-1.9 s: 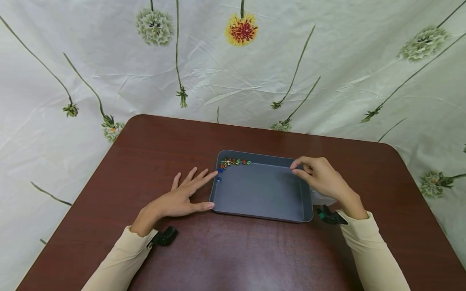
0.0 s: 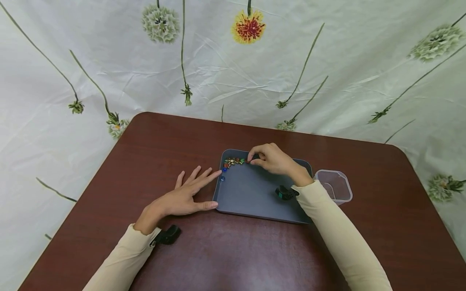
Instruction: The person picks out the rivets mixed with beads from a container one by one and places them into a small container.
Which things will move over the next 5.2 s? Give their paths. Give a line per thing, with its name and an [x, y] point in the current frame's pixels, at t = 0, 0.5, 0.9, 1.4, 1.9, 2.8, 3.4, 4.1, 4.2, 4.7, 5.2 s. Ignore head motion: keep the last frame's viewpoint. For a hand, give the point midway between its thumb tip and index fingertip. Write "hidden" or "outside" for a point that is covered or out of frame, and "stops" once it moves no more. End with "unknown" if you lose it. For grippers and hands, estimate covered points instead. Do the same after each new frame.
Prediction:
small metal rivet: hidden hidden hidden hidden [240, 162] [246, 158] [253, 157] [262, 156] [263, 156] [273, 158] [295, 158]
right hand: [240, 162] [233, 164] [231, 163] [231, 163] [230, 163] [236, 158] [243, 158] [253, 157] [255, 158] [264, 160] [286, 161]

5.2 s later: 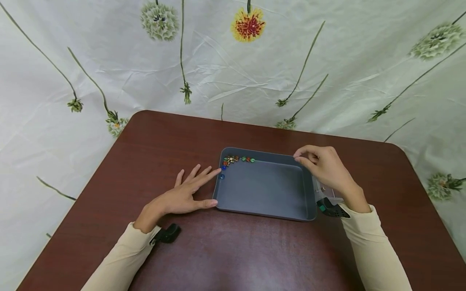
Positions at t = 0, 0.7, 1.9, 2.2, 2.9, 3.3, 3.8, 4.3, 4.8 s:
small metal rivet: [294, 157] [320, 170] [332, 174] [333, 174] [326, 188] hidden hidden hidden hidden
right hand: [285, 160] [311, 171] [323, 176] [323, 175] [322, 175] [315, 177] [305, 177] [291, 179] [276, 177]

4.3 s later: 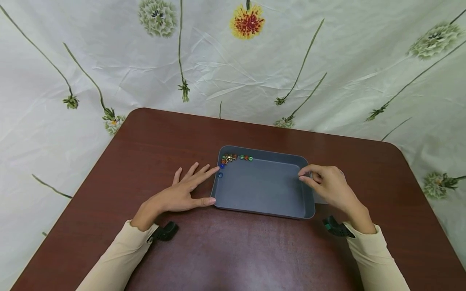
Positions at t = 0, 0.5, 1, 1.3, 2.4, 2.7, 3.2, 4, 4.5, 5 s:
right hand: [290, 178] [274, 176] [263, 171] [256, 167] [226, 161] [221, 161] stops

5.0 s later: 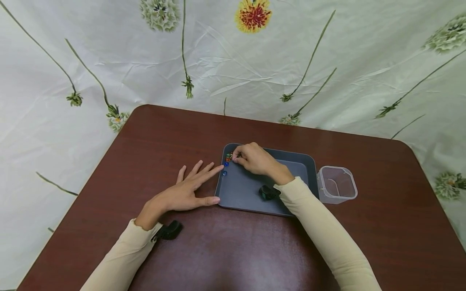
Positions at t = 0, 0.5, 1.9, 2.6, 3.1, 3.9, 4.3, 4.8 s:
small metal rivet: [233, 159] [244, 154] [299, 155] [324, 168] [331, 171] hidden hidden hidden
right hand: [223, 159] [234, 154] [289, 156] [315, 169] [321, 174] [323, 174] [323, 174] [317, 171]

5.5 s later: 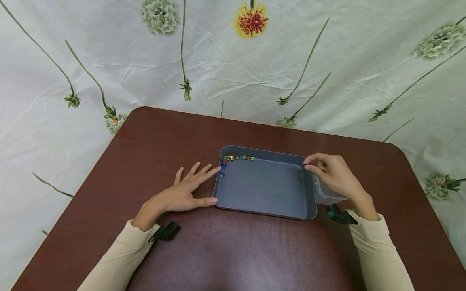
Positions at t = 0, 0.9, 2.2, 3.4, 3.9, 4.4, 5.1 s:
right hand: [295, 166] [269, 160] [229, 158] [222, 159] stops

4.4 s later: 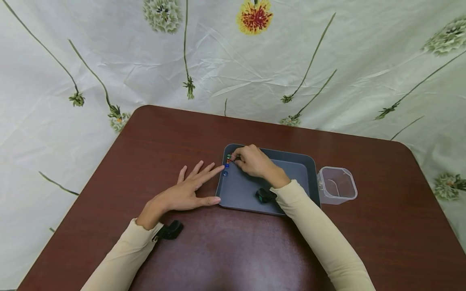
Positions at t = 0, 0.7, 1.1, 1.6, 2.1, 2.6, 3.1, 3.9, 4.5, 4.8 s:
small metal rivet: hidden hidden [234, 158] [235, 158] [240, 156] [245, 156] [252, 155] [278, 154] [304, 157] [316, 161]
right hand: [223, 160] [224, 160] [224, 158] [226, 158] [230, 157] [236, 156] [243, 155] [268, 155] [295, 159] [307, 163]

